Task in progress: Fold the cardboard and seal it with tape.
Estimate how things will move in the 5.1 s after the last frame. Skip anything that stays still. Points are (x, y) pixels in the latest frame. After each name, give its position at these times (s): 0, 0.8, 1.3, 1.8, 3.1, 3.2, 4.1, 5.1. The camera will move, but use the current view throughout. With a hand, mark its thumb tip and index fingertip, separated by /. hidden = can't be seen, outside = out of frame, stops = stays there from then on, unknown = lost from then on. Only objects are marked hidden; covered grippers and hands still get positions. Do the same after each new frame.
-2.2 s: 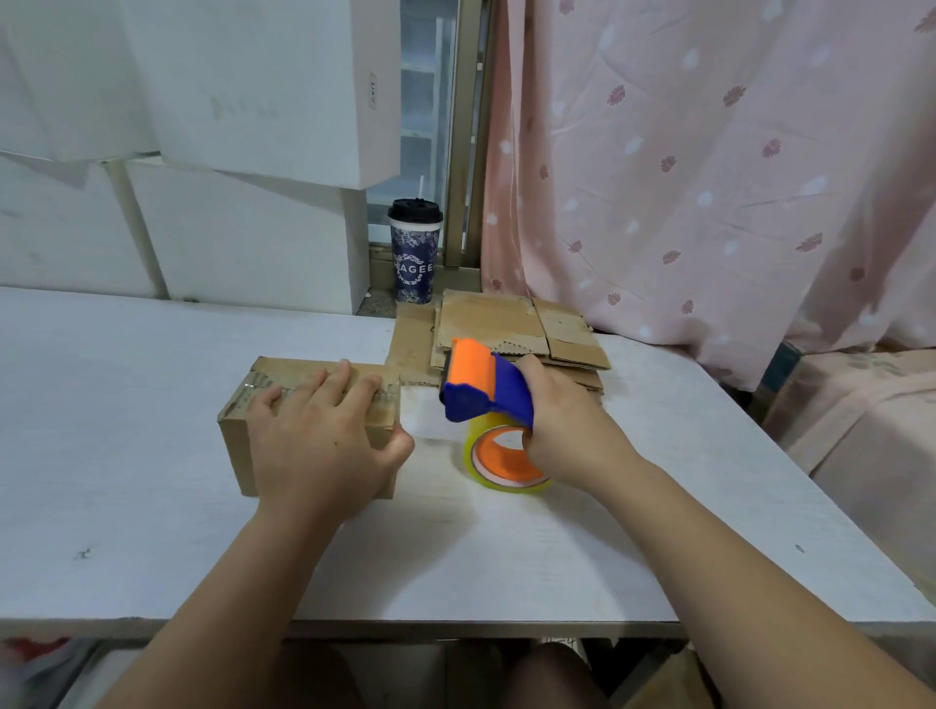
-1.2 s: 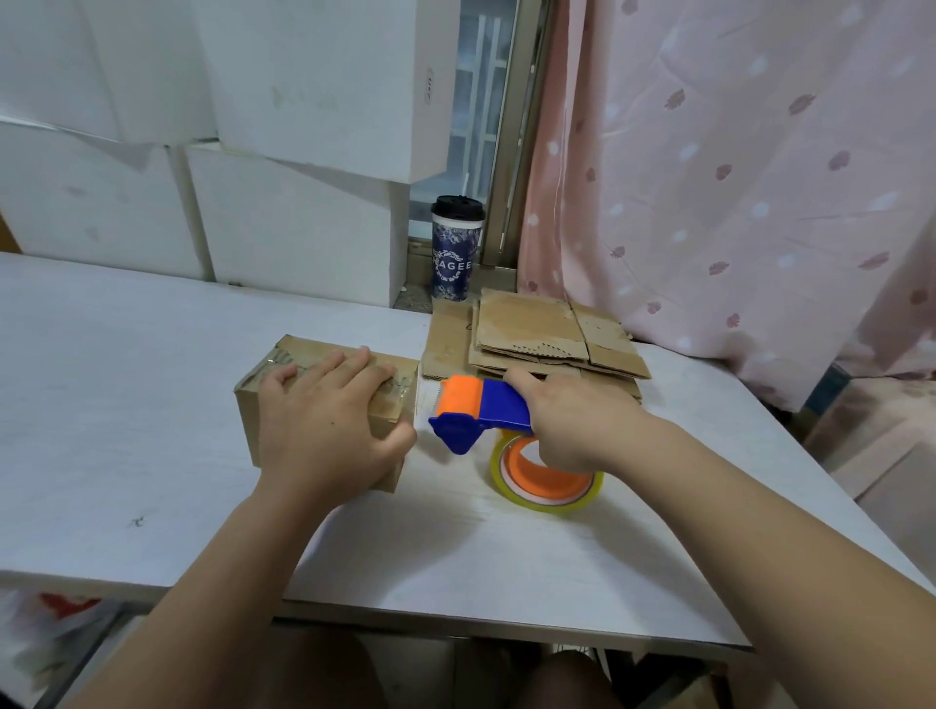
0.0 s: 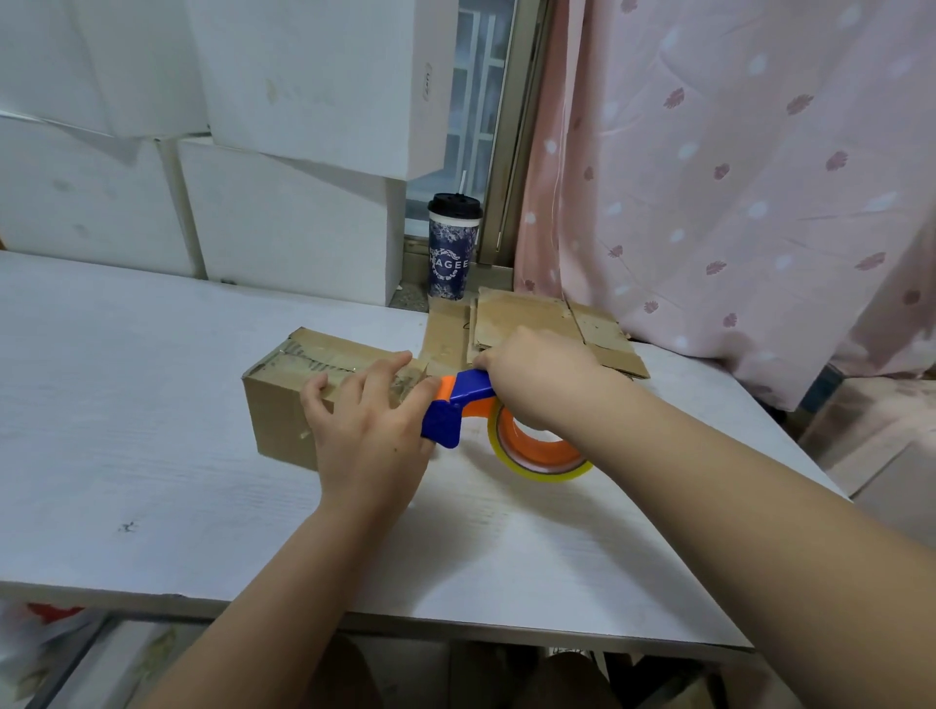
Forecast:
small brown cardboard box: (333, 399) (332, 396) (335, 395) (334, 395) (333, 394) (332, 396) (342, 415) (455, 409)
blue and orange tape dispenser with yellow tape roll: (512, 421) (526, 444) (548, 483) hidden (554, 436) (555, 435) (567, 430) (561, 306)
left hand: (415, 431)/(421, 385) (455, 474)/(418, 435) (455, 485)/(441, 404) (456, 428)/(437, 390) (402, 418)/(422, 372) (399, 424)/(412, 404) (402, 409)/(433, 379) (442, 410)/(474, 356)
right hand: (523, 383)/(487, 373) (527, 397)/(517, 414) (553, 494)/(519, 503) unknown

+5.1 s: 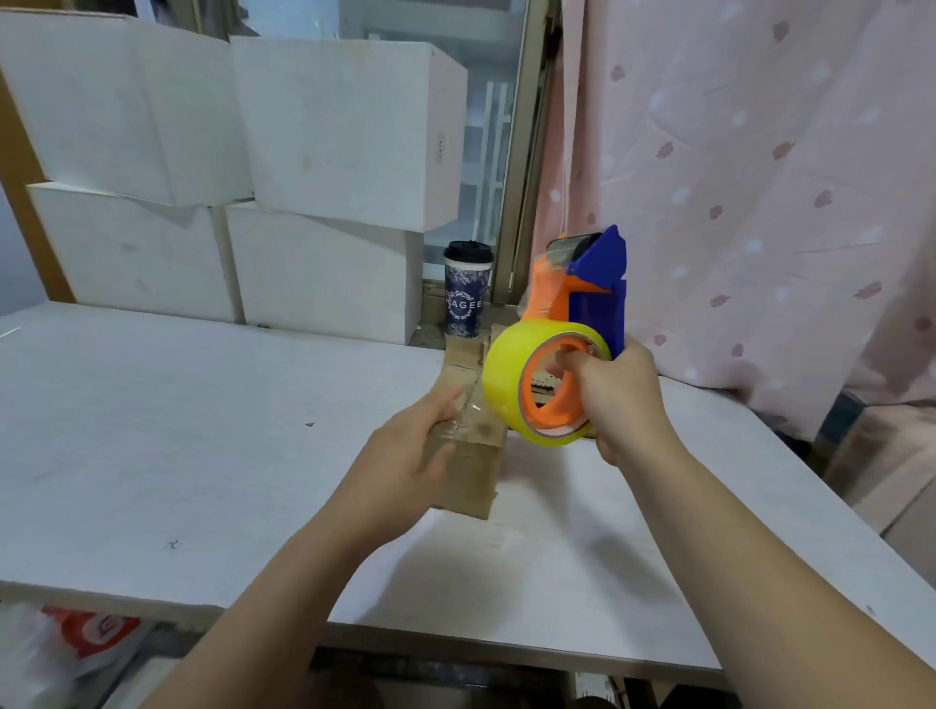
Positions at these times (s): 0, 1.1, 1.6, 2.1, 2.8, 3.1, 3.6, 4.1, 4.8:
blue and orange tape dispenser with yellow tape roll: (560, 339) (495, 347) (475, 344) (470, 355) (470, 352) (467, 353) stops
left hand: (453, 436)/(481, 386) (405, 370)/(430, 380) (389, 399)/(414, 399) (397, 422)/(415, 420) (391, 410)/(418, 413) (391, 417)/(417, 425) (401, 423)/(414, 449) (373, 455)/(381, 409) (460, 450)/(419, 393)
right hand: (557, 355)/(578, 340) (507, 381)/(528, 335) (487, 369)/(495, 347) (483, 380)/(499, 342) (485, 371)/(500, 344) (482, 370)/(500, 341) (478, 381)/(495, 348) stops

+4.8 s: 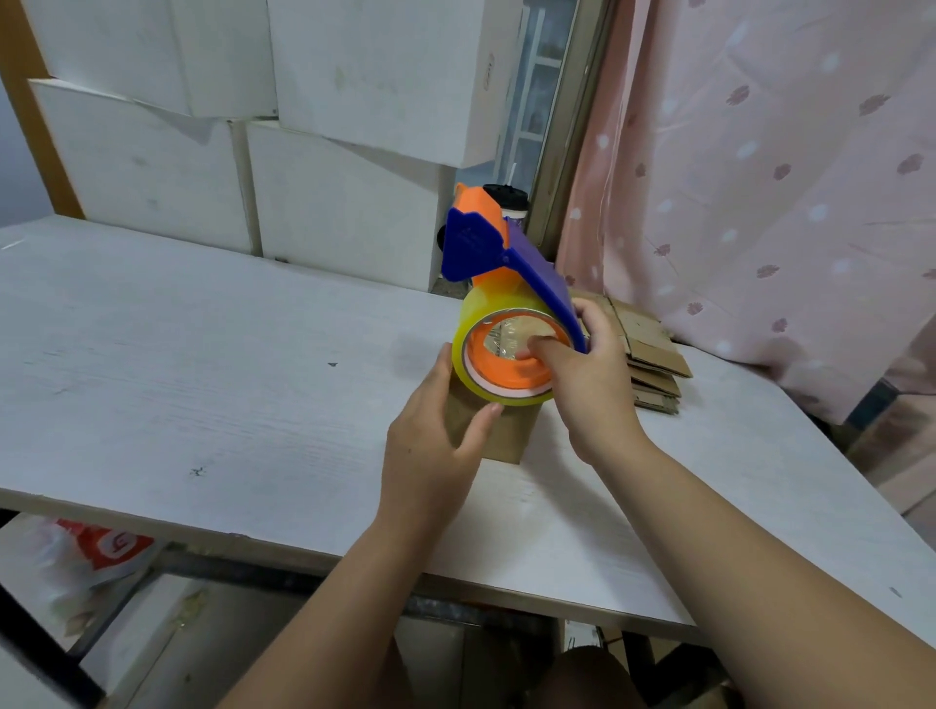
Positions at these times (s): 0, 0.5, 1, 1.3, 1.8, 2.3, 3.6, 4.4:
small brown cardboard box: (494, 406) (501, 404) (505, 409) (501, 406) (502, 404) (499, 391) stops
blue and orange tape dispenser with yellow tape roll: (507, 301) (507, 318) (496, 324) (520, 308) (540, 299) (559, 305) (619, 350) (610, 363)
left hand: (500, 402)/(457, 339) (495, 400)/(471, 372) (502, 398)/(466, 389) (472, 395)/(463, 389) (484, 372)/(469, 385) (469, 395)/(469, 371) (481, 393)/(478, 375) (466, 388)/(469, 373)
right hand: (520, 335)/(540, 302) (529, 325)/(562, 241) (514, 320)/(517, 255) (534, 325)/(543, 268) (551, 335)/(568, 266) (586, 336)/(568, 261) (660, 372)/(625, 314) (635, 373)/(647, 328)

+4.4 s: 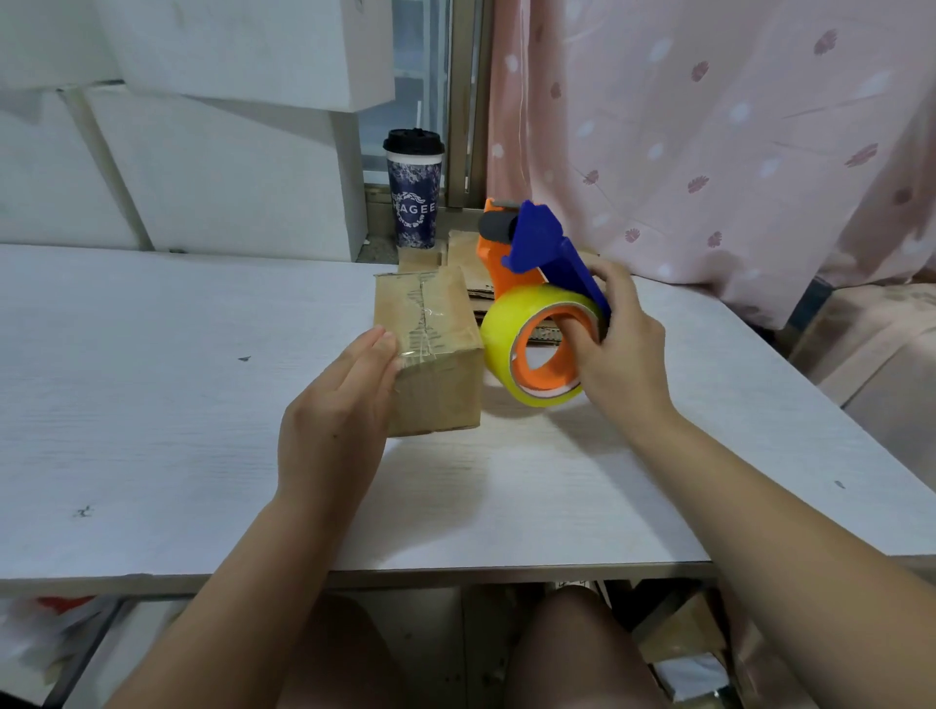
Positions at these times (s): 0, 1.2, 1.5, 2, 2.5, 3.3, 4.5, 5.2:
blue and orange tape dispenser with yellow tape roll: (538, 307) (523, 347) (535, 344) (538, 342) (537, 338) (565, 354) (586, 369) (598, 351)
left hand: (382, 362)/(384, 345) (462, 378)/(455, 342) (467, 363)/(449, 336) (470, 348)/(450, 339) (471, 358)/(453, 352) (470, 360)/(446, 344) (463, 372)/(446, 351) (523, 370)/(501, 292)
right hand: (566, 314)/(570, 262) (556, 369)/(553, 289) (559, 372)/(567, 287) (554, 371)/(572, 277) (577, 348)/(558, 276) (603, 359)/(567, 271) (607, 332)/(543, 275) (585, 303)/(514, 278)

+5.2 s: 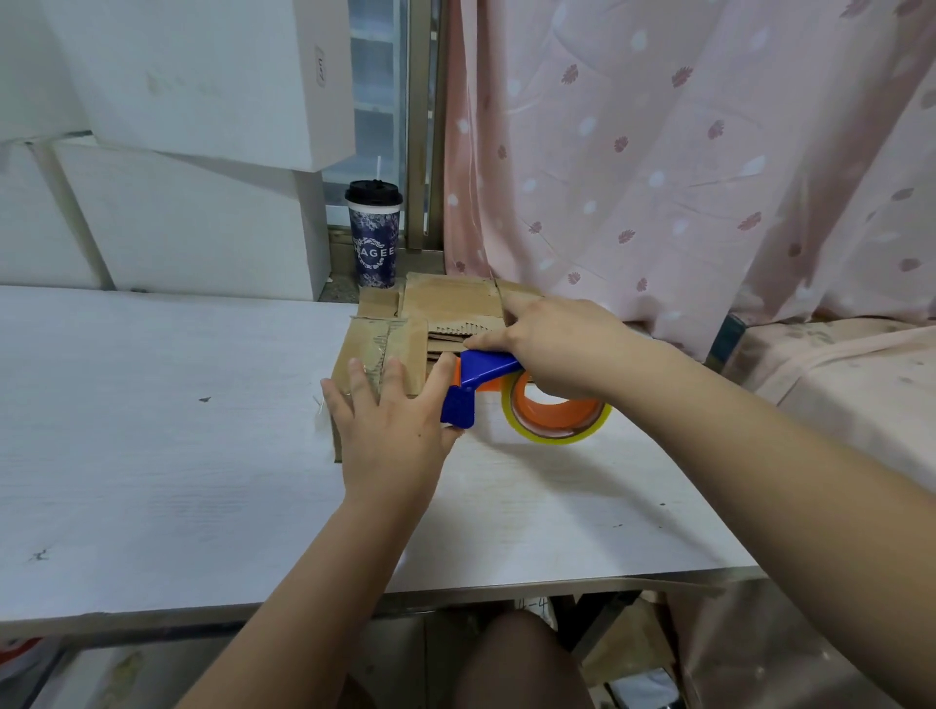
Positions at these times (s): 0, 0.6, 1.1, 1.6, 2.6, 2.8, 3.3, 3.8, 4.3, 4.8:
blue and orange tape dispenser with yellow tape roll: (526, 392) (529, 419) (531, 456) (553, 466) (548, 421) stops
left hand: (463, 409)/(442, 341) (455, 463)/(434, 411) (457, 483)/(424, 439) (461, 429)/(429, 437) (398, 407)/(419, 359) (395, 402)/(417, 369) (405, 406)/(412, 371) (406, 421)/(402, 387) (386, 405)/(389, 398) (329, 388)/(344, 357)
right hand: (515, 351)/(455, 328) (515, 368)/(459, 366) (534, 422)/(483, 429) (539, 479)/(515, 484) (560, 417)/(535, 399) (563, 411)/(530, 377) (449, 438)/(437, 377) (413, 475)/(427, 375) (445, 409)/(414, 376) (447, 405)/(422, 374)

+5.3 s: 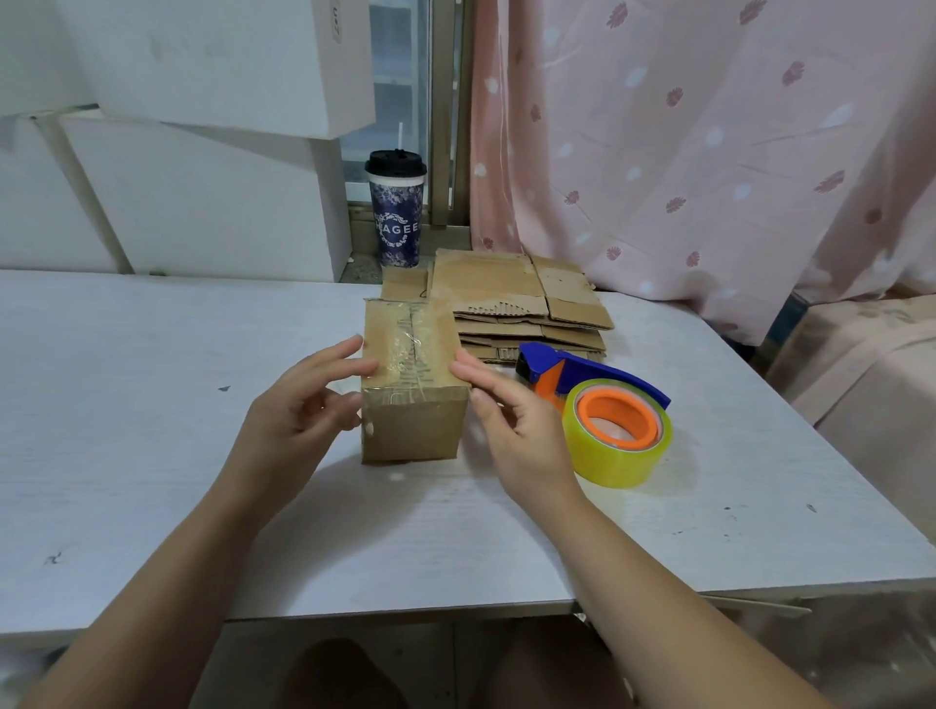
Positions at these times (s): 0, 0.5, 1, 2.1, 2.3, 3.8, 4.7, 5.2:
small brown cardboard box: (414, 380) (408, 381) (408, 382) (407, 383) (408, 382) (405, 383) (390, 395) (371, 429)
left hand: (362, 393)/(385, 368) (370, 401)/(376, 370) (374, 402)/(381, 360) (377, 365)/(393, 360) (383, 377)/(389, 355) (412, 402)/(390, 364) (427, 403)/(395, 389) (353, 427)/(355, 374)
right hand: (473, 392)/(454, 359) (459, 397)/(443, 364) (467, 395)/(441, 365) (451, 379)/(438, 380) (447, 371)/(445, 395) (458, 391)/(441, 374) (434, 371)/(442, 378) (439, 368)/(440, 373)

